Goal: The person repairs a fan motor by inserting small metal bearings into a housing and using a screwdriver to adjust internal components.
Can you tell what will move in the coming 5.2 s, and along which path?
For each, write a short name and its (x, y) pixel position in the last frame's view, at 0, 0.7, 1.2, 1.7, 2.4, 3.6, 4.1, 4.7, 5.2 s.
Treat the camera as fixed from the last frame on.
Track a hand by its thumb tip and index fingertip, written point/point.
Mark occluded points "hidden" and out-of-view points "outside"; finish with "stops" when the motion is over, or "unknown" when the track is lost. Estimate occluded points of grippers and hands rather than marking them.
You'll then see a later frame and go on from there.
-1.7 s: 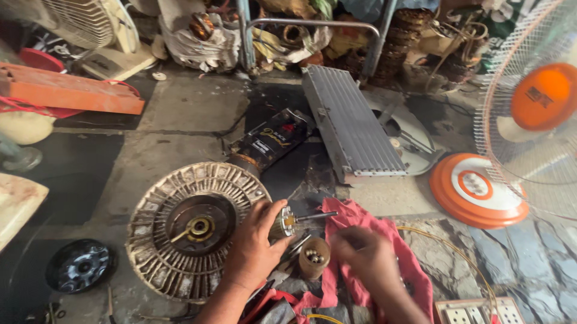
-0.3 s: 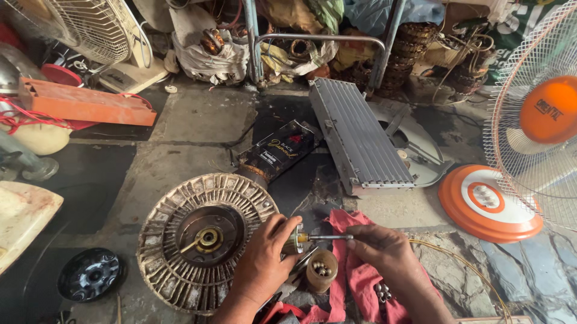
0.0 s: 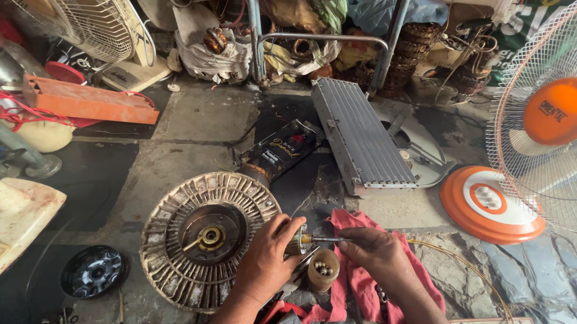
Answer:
right hand: (344, 246)/(342, 236) (340, 258)/(345, 250) (405, 271)/(410, 268) (362, 237)/(355, 229) (348, 242)/(346, 235) outside/(399, 314) (407, 322)/(406, 299) (388, 320)/(396, 314) (390, 286)/(407, 307)

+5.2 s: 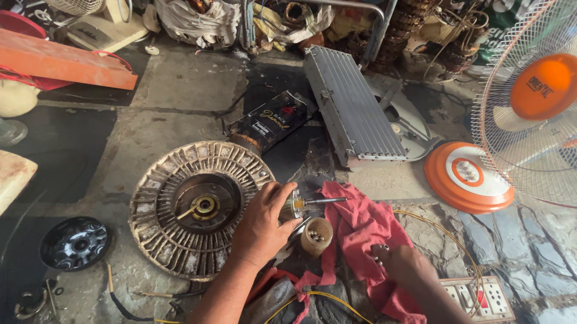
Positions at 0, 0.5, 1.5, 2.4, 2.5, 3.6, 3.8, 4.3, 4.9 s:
small metal bush bearing: hidden hidden (374, 213) (335, 209) (335, 208) hidden hidden hidden hidden
right hand: (374, 250)/(388, 268) (365, 246)/(367, 234) (380, 219)/(374, 215) (337, 217)/(336, 207) (336, 216)/(334, 207) (385, 243)/(386, 239) (379, 242)/(382, 240) (352, 211)/(349, 200) (346, 212)/(341, 204)

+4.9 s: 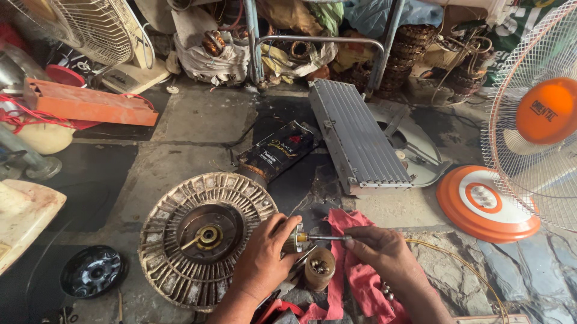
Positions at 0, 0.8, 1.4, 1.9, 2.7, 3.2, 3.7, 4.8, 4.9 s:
small metal bush bearing: hidden hidden hidden hidden hidden (351, 229) (351, 235) (311, 233) (311, 233)
right hand: (349, 244)/(346, 235) (337, 246)/(336, 236) (346, 259)/(352, 253) (380, 288)/(385, 275) (401, 256)/(397, 256) (356, 233)/(345, 222) (353, 238)/(350, 232) (313, 241)/(314, 233) (312, 240)/(313, 234)

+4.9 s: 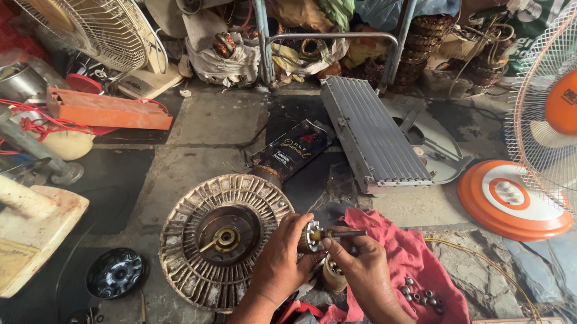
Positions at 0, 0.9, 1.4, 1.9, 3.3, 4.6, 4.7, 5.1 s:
motor rotor with steel shaft: (314, 235) (331, 258) (313, 235) (316, 238) (312, 233) (312, 235) (314, 235) (312, 239)
small metal bush bearing: (325, 235) (353, 231) (369, 229) (361, 238) hidden (366, 230) (365, 231) (330, 239)
left hand: (316, 258)/(309, 215) (320, 270)/(328, 233) (319, 253)/(306, 214) (317, 257)/(310, 216) (320, 250)/(303, 213) (319, 254)/(307, 215) (320, 254)/(308, 214) (318, 258)/(307, 220)
right hand: (327, 242)/(327, 236) (380, 235)/(371, 237) (379, 234)/(367, 224) (358, 241)/(352, 234) (357, 252)/(354, 246) (371, 238)/(365, 226) (366, 242)/(362, 230) (333, 250)/(334, 235)

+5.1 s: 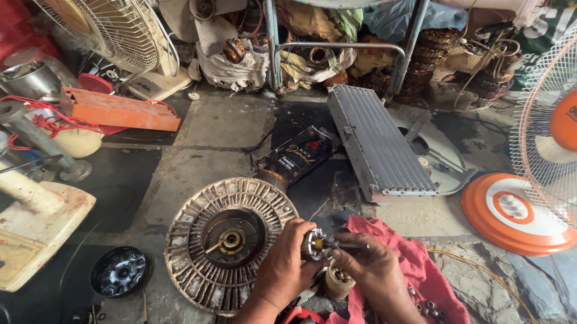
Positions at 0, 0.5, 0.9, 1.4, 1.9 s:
right hand: (337, 255)/(338, 241) (334, 251)/(337, 241) (369, 253)/(368, 248) (433, 302)/(438, 295) (422, 312)/(432, 300)

